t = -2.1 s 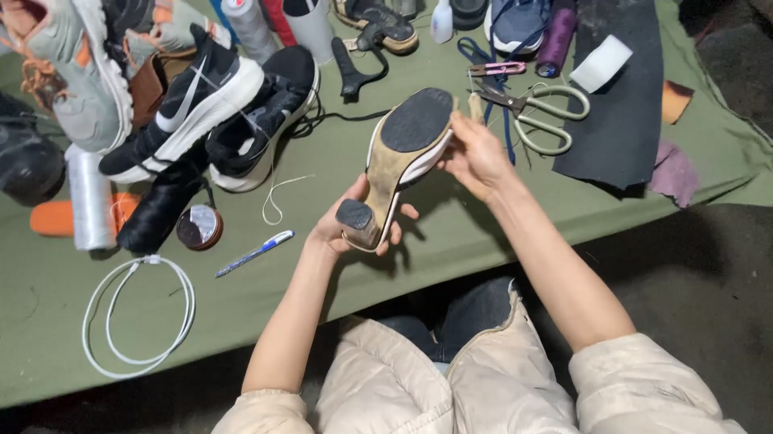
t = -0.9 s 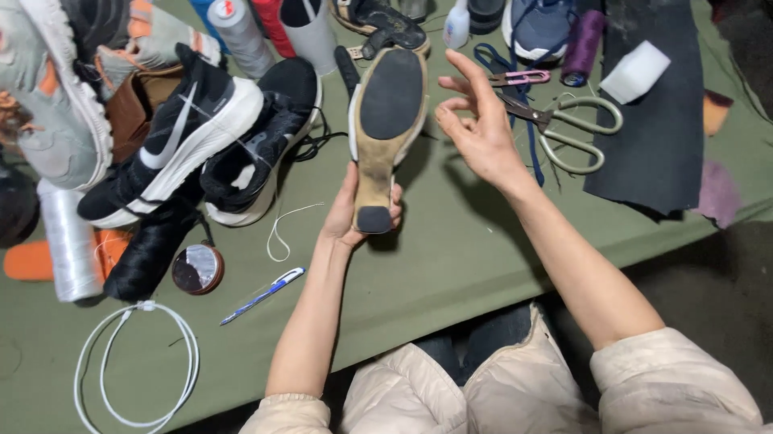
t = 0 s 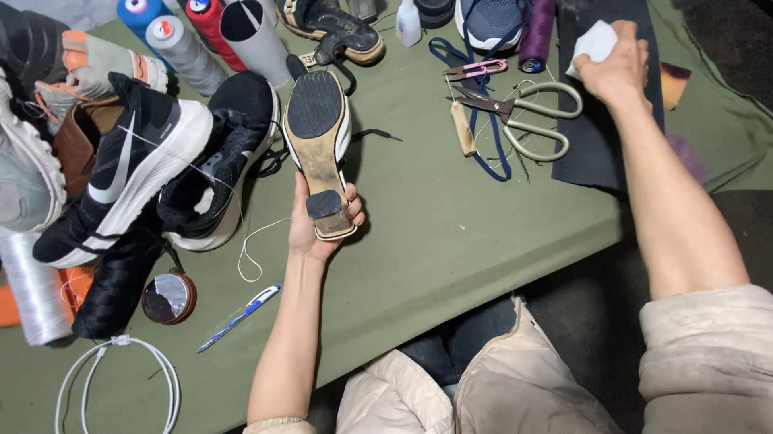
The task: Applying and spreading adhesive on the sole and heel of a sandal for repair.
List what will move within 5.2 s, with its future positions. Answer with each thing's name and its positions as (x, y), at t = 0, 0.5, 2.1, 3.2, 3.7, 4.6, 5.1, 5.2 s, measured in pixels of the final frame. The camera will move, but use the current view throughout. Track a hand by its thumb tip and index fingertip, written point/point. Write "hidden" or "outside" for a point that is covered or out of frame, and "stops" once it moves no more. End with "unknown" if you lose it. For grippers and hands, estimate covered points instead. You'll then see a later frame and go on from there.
white heeled sandal with black bow: (320, 151) (326, 148) (382, 168) (366, 173) (374, 175) (375, 185) stops
white foam block: (591, 47) (596, 43) (608, 52) stops
purple cloth rag: (688, 159) (688, 159) (688, 159) (629, 129) (698, 150) hidden hidden hidden
orange sponge with dark stained edge: (674, 86) (674, 86) (674, 86) (674, 86) (674, 86) (445, 165) (268, 227) (261, 233)
left hand: (298, 173)/(341, 188) (310, 175)/(346, 193) (426, 219)/(390, 186) (409, 226)/(371, 201) (415, 226)/(377, 199) (399, 287)/(328, 255) (196, 309)/(84, 327) (194, 306)/(85, 323)
right hand: (583, 59)/(612, 30) (577, 62)/(613, 11) (730, 104)/(713, 90) (637, 103)/(633, 77) (720, 145)/(713, 121) unknown

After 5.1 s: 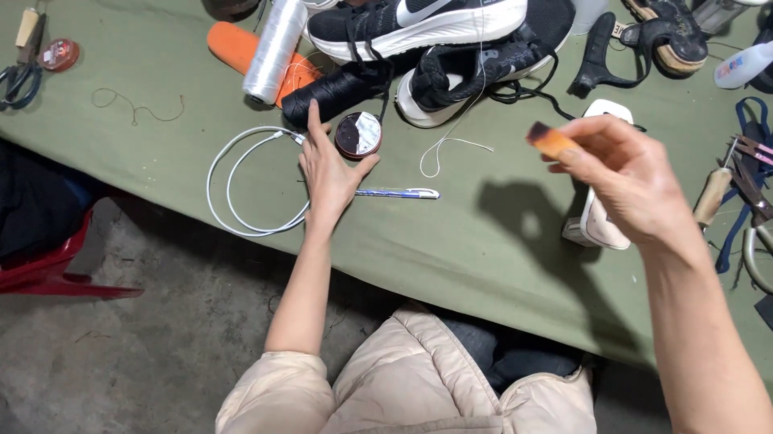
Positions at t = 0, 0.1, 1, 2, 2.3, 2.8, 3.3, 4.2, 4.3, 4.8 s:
white heeled sandal with black bow: (600, 193) (600, 193) (600, 193) (600, 193) (613, 173) (594, 116) (581, 110) (595, 101) (593, 102) (598, 96)
orange sponge with dark stained edge: (551, 141) (534, 142) (478, 134) outside outside (745, 179) (704, 117) (612, 150) (640, 150) (625, 155)
round polish tin: (358, 135) (356, 133) (452, 141) (370, 137) stops
left hand: (376, 158)/(311, 104) (375, 156)/(312, 102) (481, 174)/(458, 87) (539, 217)/(530, 158) (658, 251)/(605, 159) (600, 193)/(581, 108) (551, 116)/(576, 115) (556, 121)/(580, 109) (554, 121)/(578, 110) (565, 118)/(587, 100)
right hand: (559, 153)/(557, 136) (542, 157)/(541, 134) (485, 142)/(485, 131) outside outside (734, 183)/(746, 174) (680, 122)/(718, 99) (602, 152)/(627, 124) (617, 152)/(641, 123) (605, 167)/(629, 127)

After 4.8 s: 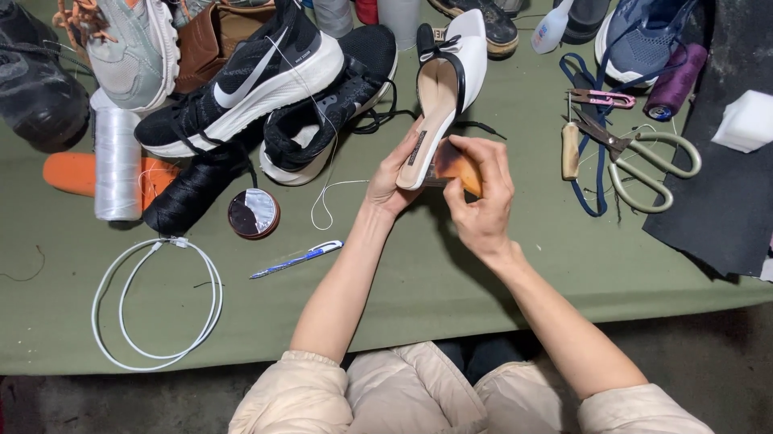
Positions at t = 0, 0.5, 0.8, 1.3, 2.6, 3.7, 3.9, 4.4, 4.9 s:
white heeled sandal with black bow: (444, 99) (461, 116) (447, 129) (439, 130) (397, 148) (430, 158) (433, 155) (428, 148) (441, 149)
orange sponge with dark stained edge: (459, 166) (558, 106) (509, 112) (499, 112) (537, 131) (522, 135) (523, 138) (760, 123) outside
left hand: (418, 134)/(431, 110) (435, 168)/(441, 125) (436, 179)/(455, 137) (438, 154)/(448, 131) (416, 140)/(451, 127) (449, 160)/(465, 155) (432, 142)/(436, 154) (445, 163)/(433, 140) (458, 169)/(451, 137)
right hand: (458, 174)/(457, 137) (559, 113)/(575, 76) (508, 116)/(543, 80) (501, 110)/(519, 79) (543, 129)/(567, 108) (525, 133)/(537, 106) (528, 139)/(537, 113) (760, 130)/outside outside

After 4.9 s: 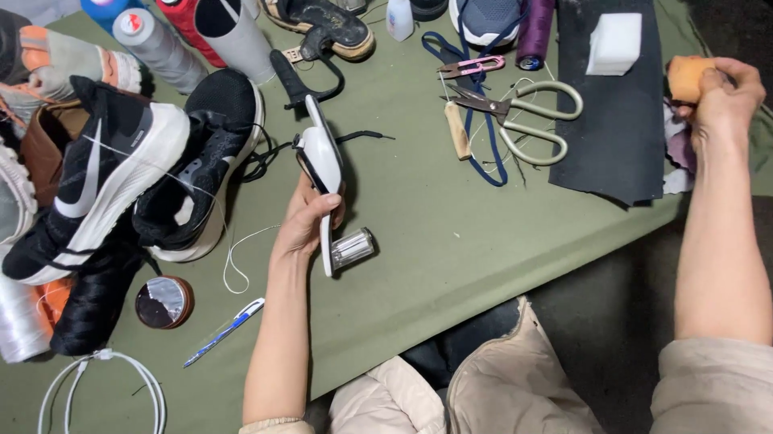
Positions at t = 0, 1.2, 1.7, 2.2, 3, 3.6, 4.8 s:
white heeled sandal with black bow: (324, 181) (316, 184) (320, 186) (335, 182) (318, 198) (288, 208) (288, 208)
orange sponge with dark stained edge: (690, 78) (670, 98) stops
translucent glue bottle: (400, 19) (400, 19) (400, 19) (388, 31) (379, 189) (385, 210) (409, 160)
small translucent glue cap: hidden hidden outside outside (366, 164) (357, 205) hidden
left hand: (340, 200)/(329, 166) (329, 202)/(336, 186) (337, 197)/(332, 177) (361, 203)/(326, 153) (347, 214)/(289, 160) (367, 223)/(362, 193) (253, 201)/(251, 190)
right hand: (712, 68)/(719, 61) (708, 73)/(721, 60) (400, 26)/outside (383, 45)/(397, 45) (379, 204)/(375, 180) (391, 229)/(370, 207) (408, 175)/(405, 149)

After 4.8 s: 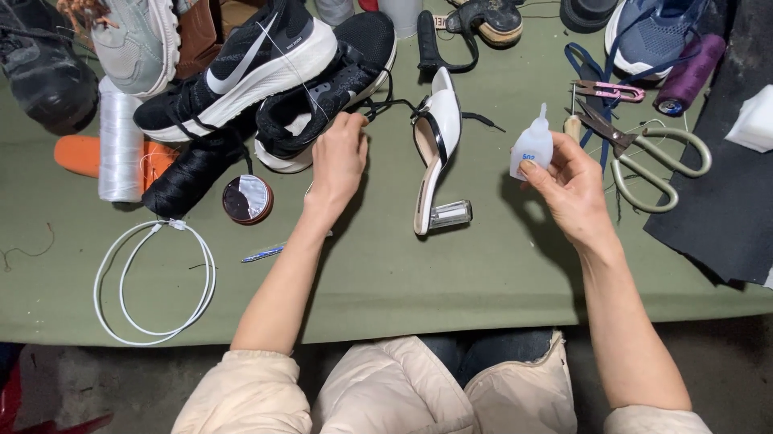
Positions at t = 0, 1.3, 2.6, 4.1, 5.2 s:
white heeled sandal with black bow: (437, 147) (444, 115) (432, 85) (429, 83) (423, 83)
translucent glue bottle: (531, 151) (532, 85) (518, 56) (519, 54) (508, 58)
left hand: (360, 139)/(363, 128) (424, 163)/(425, 96) (407, 155)/(408, 86) (406, 153)/(406, 90) (405, 153)/(409, 104)
right hand: (523, 165)/(529, 139) (522, 103)/(534, 70) (513, 77)/(515, 39) (516, 72)/(516, 29) (507, 73)/(506, 34)

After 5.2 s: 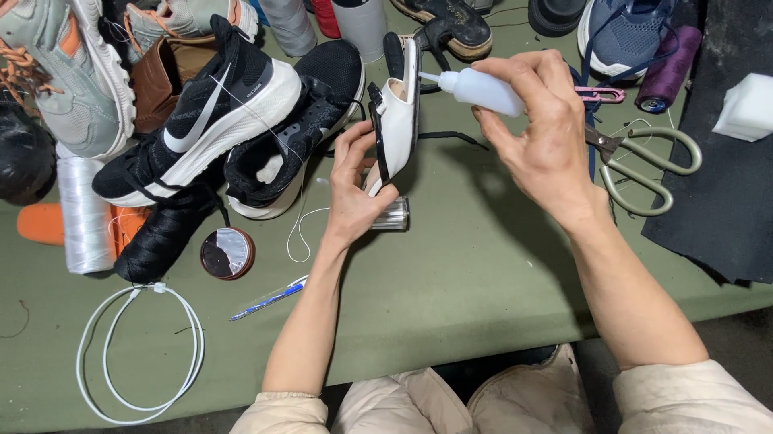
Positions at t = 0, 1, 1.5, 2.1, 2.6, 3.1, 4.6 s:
translucent glue bottle: (483, 90) (474, 105) (467, 105) (465, 113) (465, 120) (461, 131) (447, 151)
right hand: (484, 104)/(478, 66) (474, 119)/(469, 82) (468, 117)/(464, 81) (469, 126)/(461, 89) (469, 134)/(462, 97) (465, 144)/(458, 107) (453, 166)/(443, 131)

